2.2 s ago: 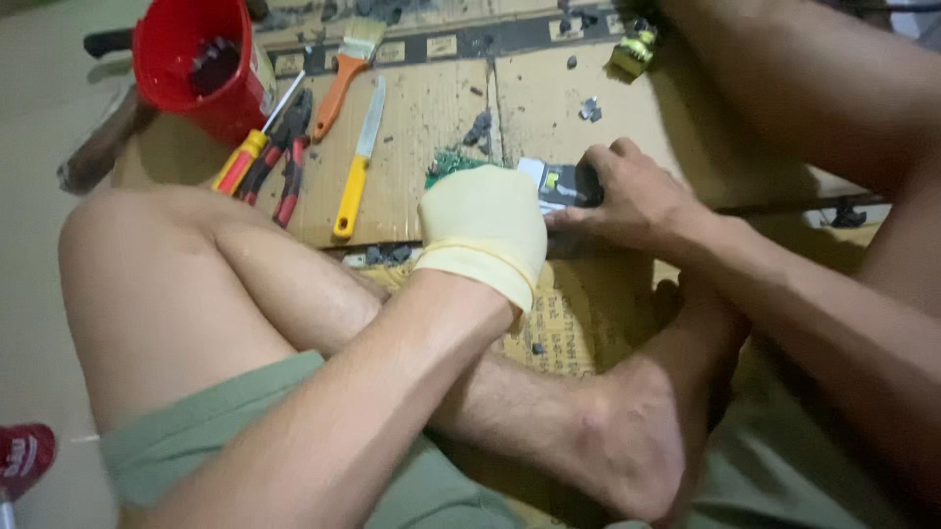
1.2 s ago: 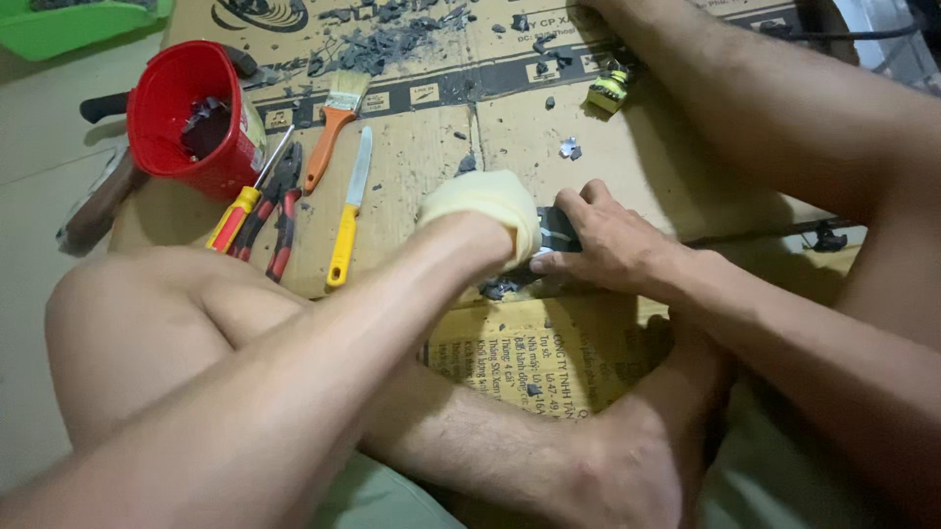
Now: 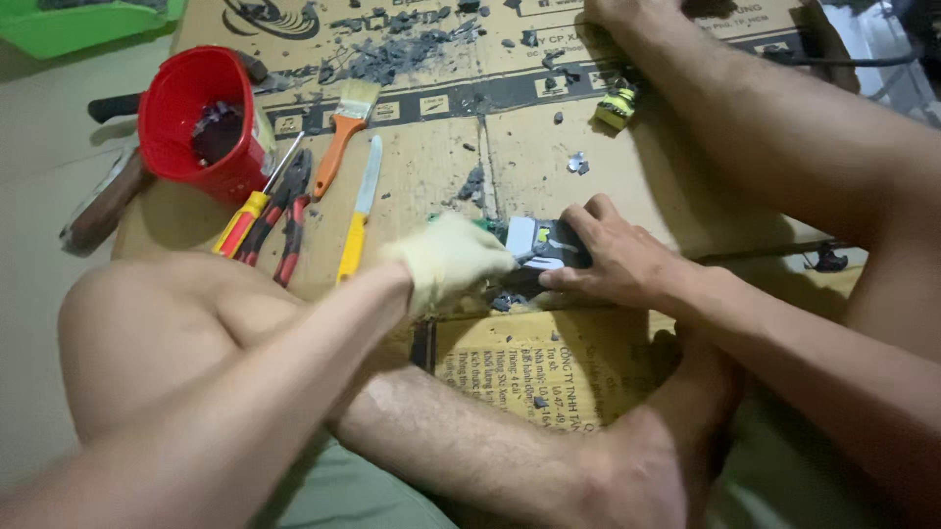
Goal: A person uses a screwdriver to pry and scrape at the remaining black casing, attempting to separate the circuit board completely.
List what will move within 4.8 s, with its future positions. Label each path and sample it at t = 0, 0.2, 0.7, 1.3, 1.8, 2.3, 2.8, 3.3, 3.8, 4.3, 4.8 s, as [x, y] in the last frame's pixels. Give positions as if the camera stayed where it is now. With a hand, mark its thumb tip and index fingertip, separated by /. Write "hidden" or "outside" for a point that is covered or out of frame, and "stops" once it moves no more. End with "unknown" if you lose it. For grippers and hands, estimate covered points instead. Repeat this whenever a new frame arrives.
metal prying screwdriver: [519, 260] [521, 266] [524, 270] [528, 276] [526, 269] [519, 273] [505, 260] [511, 269] [522, 282] [522, 262] [506, 265]
left hand: [514, 283]/[510, 282] [519, 283]/[523, 284] [529, 274]/[506, 272] [530, 290]/[531, 284] [519, 276]/[523, 286] [531, 283]/[516, 286] [516, 269]/[507, 280] [516, 281]/[510, 295] [510, 302]/[512, 290] [506, 273]/[520, 271] [560, 282]/[561, 291]
right hand: [542, 289]/[565, 238] [542, 289]/[569, 238] [544, 291]/[565, 239] [544, 286]/[567, 237] [546, 290]/[562, 233] [544, 288]/[562, 234] [538, 271]/[551, 216] [552, 229]/[563, 230] [574, 224]/[592, 204] [552, 285]/[573, 230] [563, 287]/[573, 234]

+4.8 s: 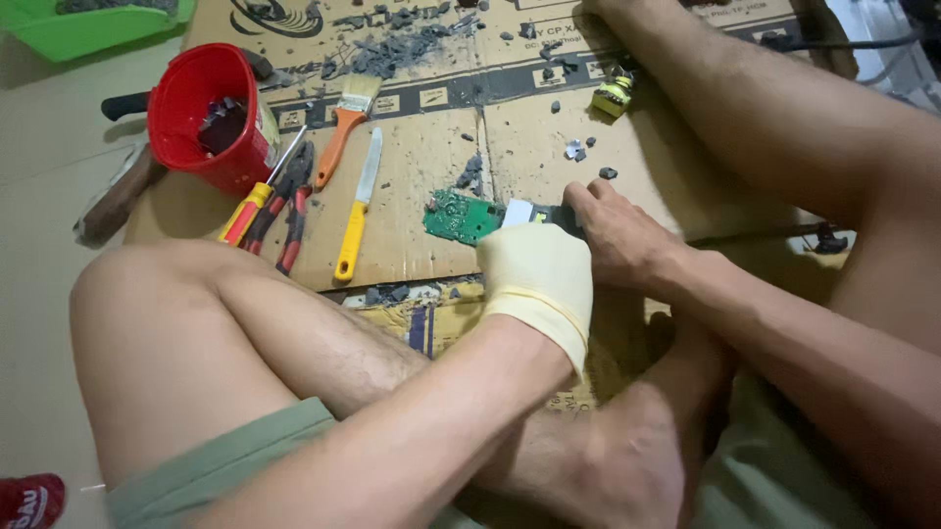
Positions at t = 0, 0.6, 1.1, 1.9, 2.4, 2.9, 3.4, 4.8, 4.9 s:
green circuit board with black casing: [515, 216] [524, 186] [528, 205] [511, 199] [504, 205] [491, 205] [490, 207] [489, 202] [488, 200]
metal prying screwdriver: [499, 248] [483, 251] [482, 248] [483, 236] [509, 251] hidden hidden hidden hidden
left hand: [552, 263]/[555, 274] [476, 272]/[483, 262] [490, 262]/[492, 244] [475, 261]/[478, 229] [497, 272]/[510, 237] [488, 269]/[500, 250] [494, 271]/[498, 251] [490, 254]/[493, 245] [492, 245]/[496, 236]
right hand: [557, 271]/[567, 219] [561, 203]/[567, 187] [574, 187]/[591, 225] [505, 243]/[540, 240] [534, 260]/[540, 253] [511, 276]/[518, 257] [505, 274]/[519, 252] stops

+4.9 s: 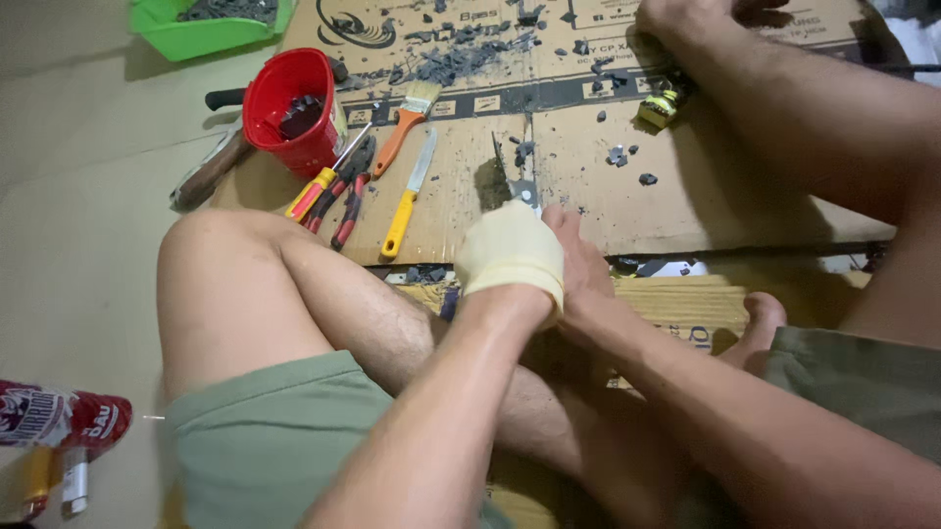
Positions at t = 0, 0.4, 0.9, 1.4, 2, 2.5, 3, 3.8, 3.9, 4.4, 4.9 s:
green circuit board with black casing: [523, 191] [523, 186] [524, 193] [518, 205] [519, 207] [519, 185] [521, 191] [503, 219] [502, 226] [490, 222] [496, 232]
metal prying screwdriver: hidden hidden hidden hidden hidden hidden hidden [476, 247] [478, 248] [473, 232] [468, 217]
left hand: [521, 225]/[527, 222] [533, 222]/[539, 221] [515, 211]/[523, 214] [485, 261]/[489, 270] [514, 253]/[519, 248] [524, 204]/[524, 199] [537, 217]/[530, 210] [479, 245]/[481, 260] [490, 246]/[488, 266] [472, 226]/[481, 280] [458, 235]/[467, 247]
right hand: [536, 264]/[552, 241] [541, 261]/[552, 232] [525, 275]/[548, 242] [521, 264]/[547, 238] [541, 270]/[549, 240] [526, 261]/[545, 232] [533, 259]/[547, 230] [507, 259]/[546, 224] [512, 264]/[531, 223] [503, 265]/[486, 249] [508, 273]/[546, 237]

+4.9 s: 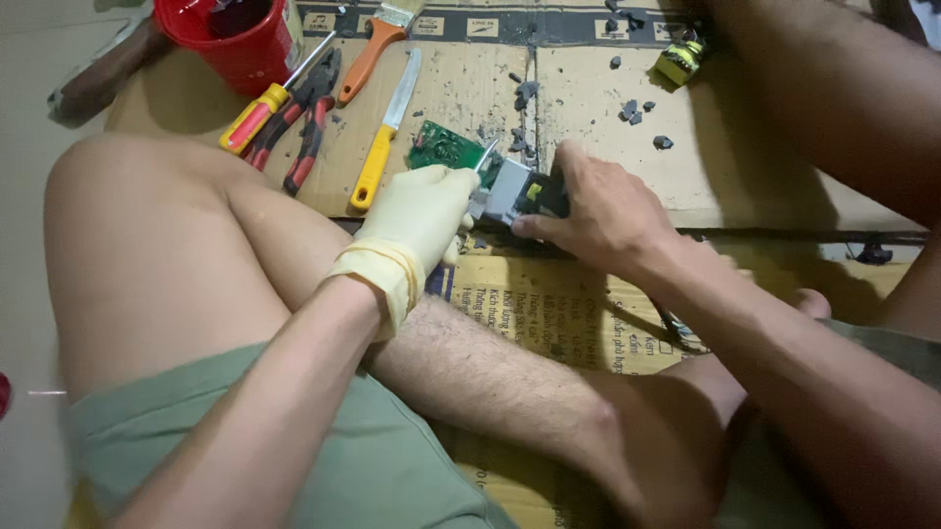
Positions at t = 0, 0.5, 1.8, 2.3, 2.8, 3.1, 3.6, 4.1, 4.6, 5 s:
green circuit board with black casing: [506, 187] [529, 169] [527, 163] [538, 201] [539, 193] [574, 188] [538, 164] [572, 166] [554, 166] [558, 162]
metal prying screwdriver: [479, 166] [491, 200] [530, 205] [491, 203] [460, 196] [497, 197] [505, 240] [540, 201] [545, 186] hidden
left hand: [467, 187]/[472, 203] [494, 205]/[498, 204] [531, 216]/[531, 225] [482, 205]/[489, 218] [455, 216]/[450, 215] [486, 213]/[498, 208] [521, 249]/[516, 249] [541, 216]/[538, 219] [539, 209]/[556, 192] [542, 196]/[549, 190]
right hand: [518, 238]/[562, 199] [542, 221]/[567, 186] [541, 221]/[563, 198] [576, 233]/[558, 192] [591, 203]/[627, 142] [548, 162]/[573, 219] [540, 202]/[541, 209] [565, 170]/[551, 192] [571, 158]/[566, 185] [567, 178]/[539, 190]

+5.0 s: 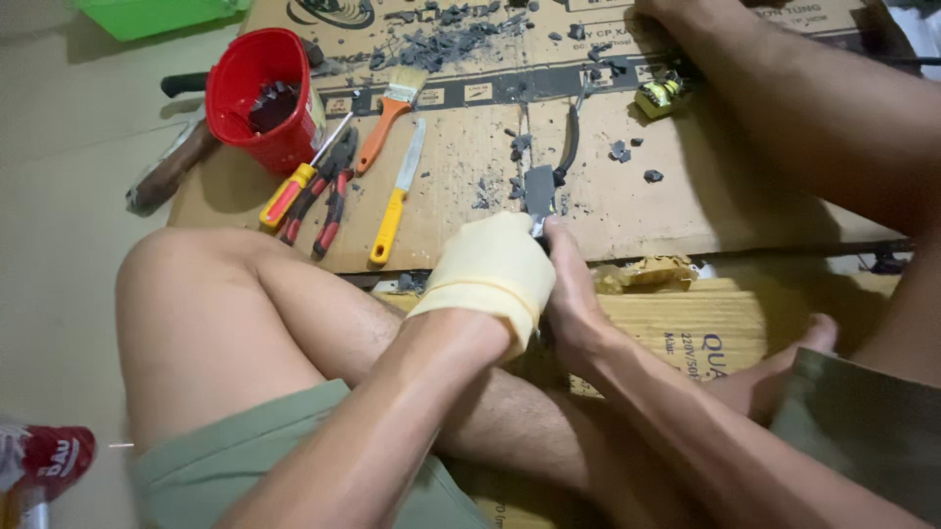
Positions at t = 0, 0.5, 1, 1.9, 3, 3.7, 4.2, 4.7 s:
left hand: [525, 246]/[535, 238] [527, 211]/[537, 209] [528, 219]/[537, 220] [531, 201]/[539, 208] [526, 222]/[533, 231] [514, 228]/[539, 210] [541, 235]/[556, 224] [544, 240]/[549, 239]
right hand: [547, 228]/[530, 237] [552, 231]/[528, 243] [552, 224]/[542, 231] [550, 226]/[542, 228] [542, 221]/[533, 229] [552, 230]/[546, 233] [559, 234]/[559, 255] [548, 207]/[560, 241]

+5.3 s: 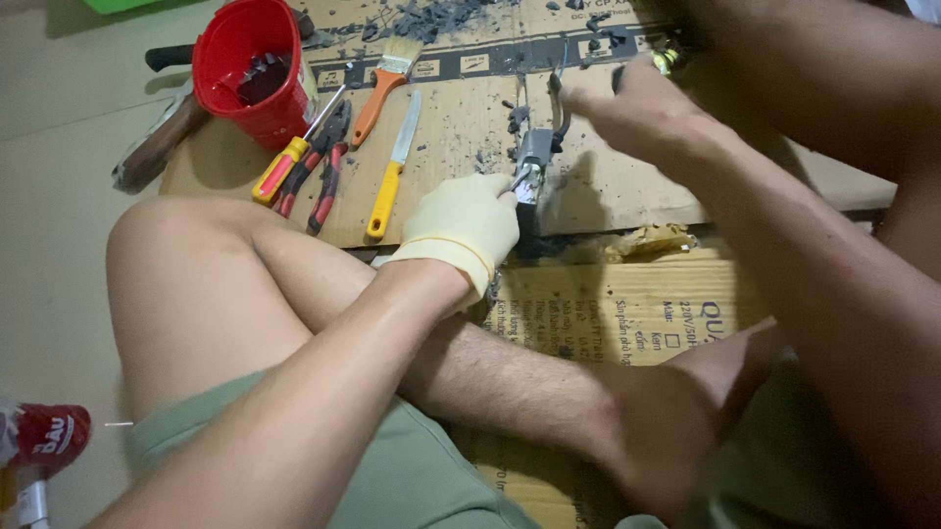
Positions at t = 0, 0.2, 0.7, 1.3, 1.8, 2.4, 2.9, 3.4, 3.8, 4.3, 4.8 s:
green circuit board with black casing: [529, 187] [526, 187] [517, 185] [519, 181] [520, 182] [511, 177] [523, 174] [527, 168] stops
metal prying screwdriver: [516, 182] [511, 186] [489, 195] [495, 188] [478, 187] [473, 199] hidden hidden hidden hidden hidden
small black casing fragment: [617, 78] [605, 107] [601, 116] stops
left hand: [503, 204]/[514, 215] [508, 196]/[516, 198] [484, 210]/[491, 216] [463, 199]/[470, 210] [469, 201]/[472, 198] [468, 211]/[481, 200] [540, 217]/[548, 219] [545, 211]/[550, 215] [545, 199]/[550, 203] [533, 199]/[539, 204] [530, 200]/[537, 206]
right hand: [572, 101]/[600, 106] [519, 190]/[567, 183] [502, 207]/[539, 194] [501, 210]/[538, 199] [484, 224]/[534, 206] [483, 238]/[524, 212] [499, 241]/[525, 218] [499, 236]/[529, 218] [502, 229]/[533, 215] [491, 236]/[532, 212] [497, 236]/[535, 219]

